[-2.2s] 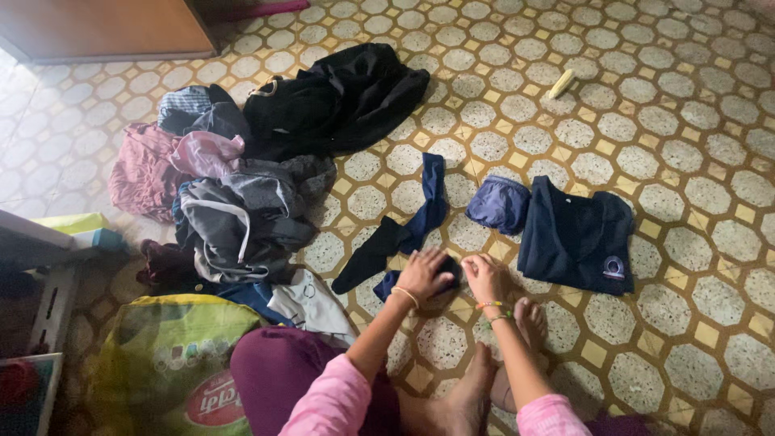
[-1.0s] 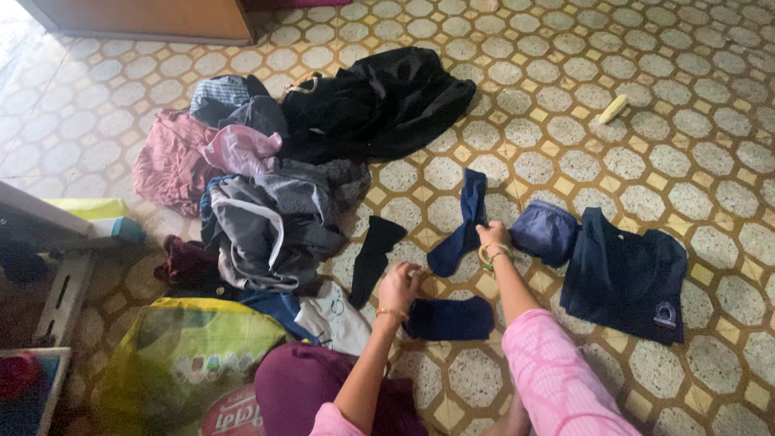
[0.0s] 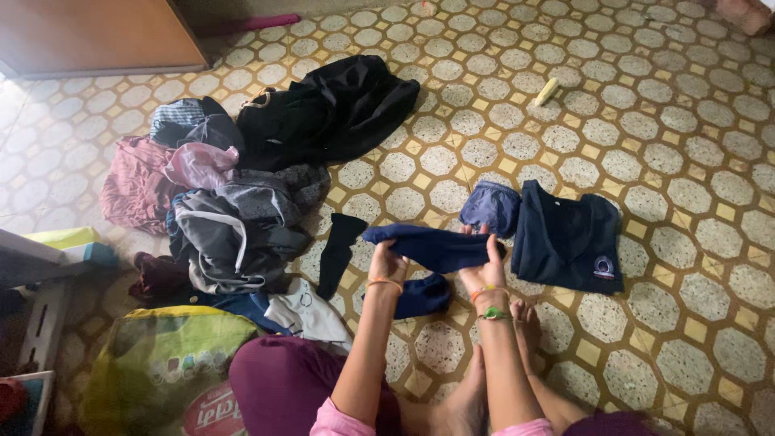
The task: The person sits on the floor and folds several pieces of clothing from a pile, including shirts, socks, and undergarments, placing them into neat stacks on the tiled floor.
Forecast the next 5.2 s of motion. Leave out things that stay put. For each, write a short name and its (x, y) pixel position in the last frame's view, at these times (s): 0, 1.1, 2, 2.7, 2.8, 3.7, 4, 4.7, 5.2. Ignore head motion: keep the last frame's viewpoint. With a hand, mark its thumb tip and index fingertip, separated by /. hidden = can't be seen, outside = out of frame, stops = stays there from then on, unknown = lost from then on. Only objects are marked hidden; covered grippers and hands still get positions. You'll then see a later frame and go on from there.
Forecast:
navy blue sock: (436, 247) (439, 251) (436, 250) (419, 228) (421, 241) (411, 288) (412, 290) (398, 278) (395, 278)
left hand: (392, 238)/(391, 234) (349, 237)/(354, 225) (345, 234)/(352, 238) (425, 229)/(410, 212) (418, 233)/(412, 218) (391, 292)/(384, 273) (388, 290)/(379, 272) (396, 273)/(381, 254) (391, 256)/(369, 239)
right hand: (495, 235)/(482, 226) (534, 243)/(523, 237) (535, 240)/(529, 236) (457, 229)/(428, 231) (459, 231)/(455, 223) (429, 279)/(434, 275) (426, 281)/(438, 269) (406, 272)/(415, 249) (407, 260)/(416, 237)

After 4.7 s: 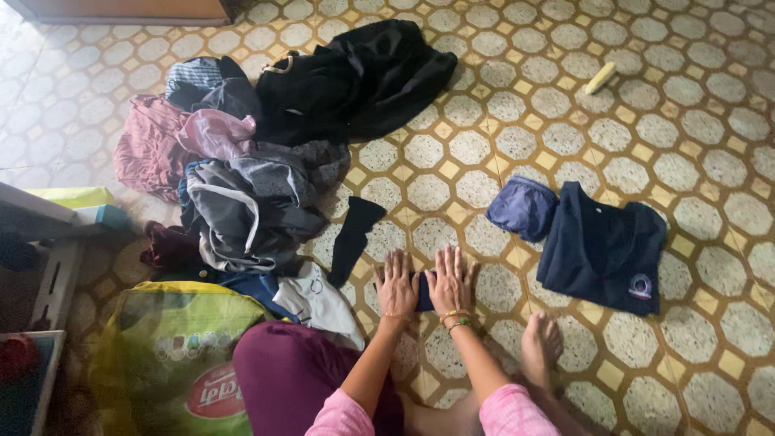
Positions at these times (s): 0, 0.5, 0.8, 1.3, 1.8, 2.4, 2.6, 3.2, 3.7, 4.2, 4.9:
navy blue sock: (423, 291) (418, 292) (443, 322) stops
black sock: (354, 239) (354, 239) (356, 230) (474, 244) (502, 251) (496, 255) (498, 238) (503, 262) (505, 255) (480, 270) (488, 250)
left hand: (417, 273)/(404, 251) (414, 253)/(392, 232) (353, 250)/(342, 246) (461, 289)/(458, 259) (485, 250)/(482, 240) (488, 264)/(483, 252) (463, 241)/(463, 237) (491, 250)/(478, 232) (504, 262)/(493, 230) (486, 278)/(475, 266) (464, 267)/(477, 262)
right hand: (428, 272)/(440, 249) (430, 259)/(443, 235) (462, 251)/(482, 234) (499, 237)/(488, 228) (496, 261)/(495, 243) (505, 257)/(505, 248) (531, 248)/(529, 235) (521, 250)/(509, 227) (492, 257)/(495, 250) (519, 249)/(487, 246) (517, 249)/(509, 240)

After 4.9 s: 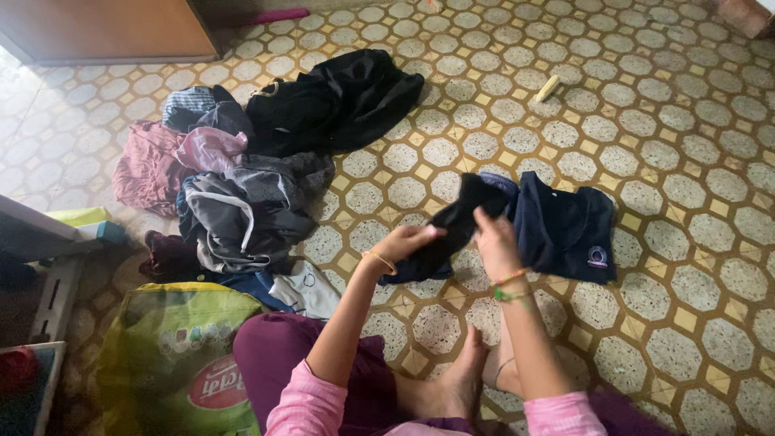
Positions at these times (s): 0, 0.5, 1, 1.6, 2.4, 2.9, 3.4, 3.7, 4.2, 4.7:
navy blue sock: (414, 271) (414, 271) (414, 271) (414, 271) (414, 271) (414, 271) (393, 256) (456, 255) (470, 257) (470, 257)
black sock: (455, 222) (438, 239) (416, 265) (418, 262) (402, 262) (388, 266) (449, 263) (505, 269) (494, 263) (494, 263)
maroon underwear: (171, 257) (171, 257) (171, 257) (171, 257) (171, 257) (140, 227) (341, 142) (390, 239) (390, 231) (377, 263)
left hand: (434, 234)/(446, 232) (431, 255)/(435, 227) (402, 256)/(395, 243) (433, 261)/(421, 237) (182, 220)/(165, 218) (122, 228)/(145, 209) (263, 173)/(311, 153) (342, 234)/(346, 242) (396, 259)/(384, 249) (331, 225)/(333, 227)
right hand: (480, 221)/(472, 214) (442, 244)/(445, 228) (426, 253)/(433, 249) (446, 240)/(448, 235) (434, 227)/(435, 226) (393, 249)/(394, 242) (404, 277)/(400, 251) (458, 273)/(462, 246) (391, 288)/(396, 282) (427, 263)/(421, 247)

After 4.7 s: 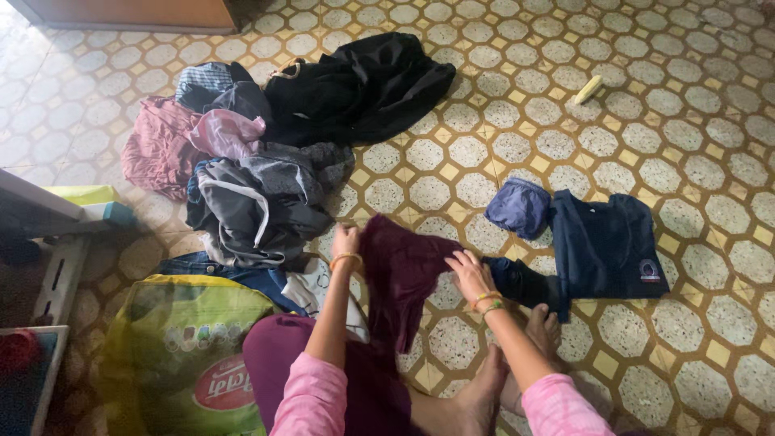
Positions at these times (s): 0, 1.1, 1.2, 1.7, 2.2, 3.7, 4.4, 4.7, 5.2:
maroon underwear: (400, 269) (442, 245) (445, 229) (433, 279) (434, 260) (469, 260) (498, 247) (526, 200) (523, 195)
left hand: (355, 225)/(356, 226) (395, 217)/(389, 205) (394, 201)/(393, 190) (376, 291)/(376, 280) (415, 239)/(414, 224) (449, 232)/(458, 241) (452, 251)/(428, 242) (432, 276)/(414, 237) (428, 275)/(411, 234)
right hand: (453, 276)/(449, 258) (530, 214)/(514, 204) (527, 208)/(511, 196) (495, 292)/(485, 283) (484, 226)/(488, 226) (494, 249)/(476, 245) (521, 226)/(513, 227) (544, 188)/(550, 191) (492, 201)/(501, 179)

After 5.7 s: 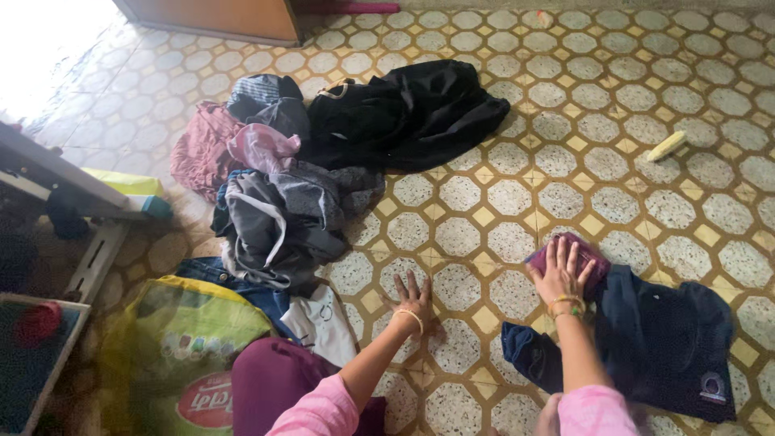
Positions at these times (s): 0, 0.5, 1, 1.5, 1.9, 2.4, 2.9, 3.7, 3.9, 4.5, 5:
teal blue underwear: (219, 198) (219, 198) (219, 198) (219, 198) (268, 211) (349, 234) (431, 307) (456, 369) (456, 369) (450, 381) (461, 366)
light pink underwear: (264, 147) (264, 147) (247, 150) (253, 169) (246, 191) (313, 331) (353, 435) stops
dark gray underwear: (285, 117) (285, 117) (285, 117) (283, 136) (241, 169) (330, 298) (372, 407) (372, 407) (372, 407) (372, 407) (355, 389)
gray trousers with light trim: (279, 224) (279, 224) (279, 224) (279, 224) (279, 224) (268, 253) (296, 274) stops
small black cloth: hidden hidden hidden hidden hidden (345, 266) (365, 292) (406, 346) stops
left hand: (438, 328)/(426, 278) (426, 305)/(421, 287) (283, 149)/(278, 133) (285, 162)/(279, 148) (246, 180)/(231, 184) (341, 304)/(351, 286) (408, 328)/(390, 325) (424, 362)/(420, 353) (397, 366)/(393, 357) (456, 322)/(433, 321) (391, 345)/(388, 343)
right hand: (526, 265)/(552, 235) (439, 293)/(449, 267) (402, 306)/(423, 283) (400, 307)/(421, 280) (399, 300)/(420, 277) (423, 304)/(436, 290) (499, 340)/(496, 333) (385, 418)/(387, 383) (465, 409)/(461, 419) (460, 357)/(473, 369) (499, 330)/(500, 339)

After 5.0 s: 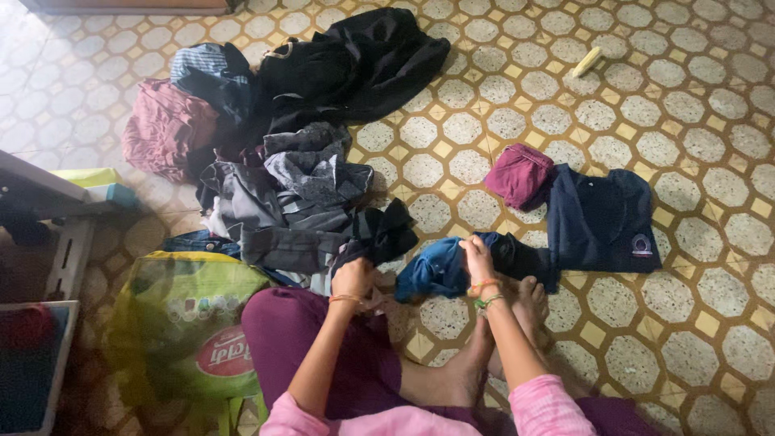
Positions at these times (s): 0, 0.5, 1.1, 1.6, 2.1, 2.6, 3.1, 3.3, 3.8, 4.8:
teal blue underwear: (434, 269) (442, 275) (422, 261) (436, 264) (437, 261) (436, 249) (440, 242) (454, 233) (457, 215) (440, 249)
dark gray underwear: (349, 258) (347, 288) (347, 288) (347, 288) (347, 288) (347, 288) (347, 288) (347, 288) (347, 288) hidden
left hand: (372, 269)/(369, 269) (422, 258)/(427, 271) (395, 243)/(397, 256) (381, 267)/(375, 274) (390, 262)/(395, 258) (366, 235)/(370, 238) (372, 234)/(372, 212) (395, 227)/(390, 220) (378, 182)/(377, 176) (373, 269)/(375, 265)
right hand: (462, 240)/(464, 247) (461, 238)/(451, 246) (446, 252)/(445, 252) (497, 254)/(488, 256) (487, 272)/(485, 239) (509, 250)/(504, 232) (518, 220)/(509, 208) (535, 211)/(530, 201) (534, 207)/(532, 189) (507, 250)/(507, 245)

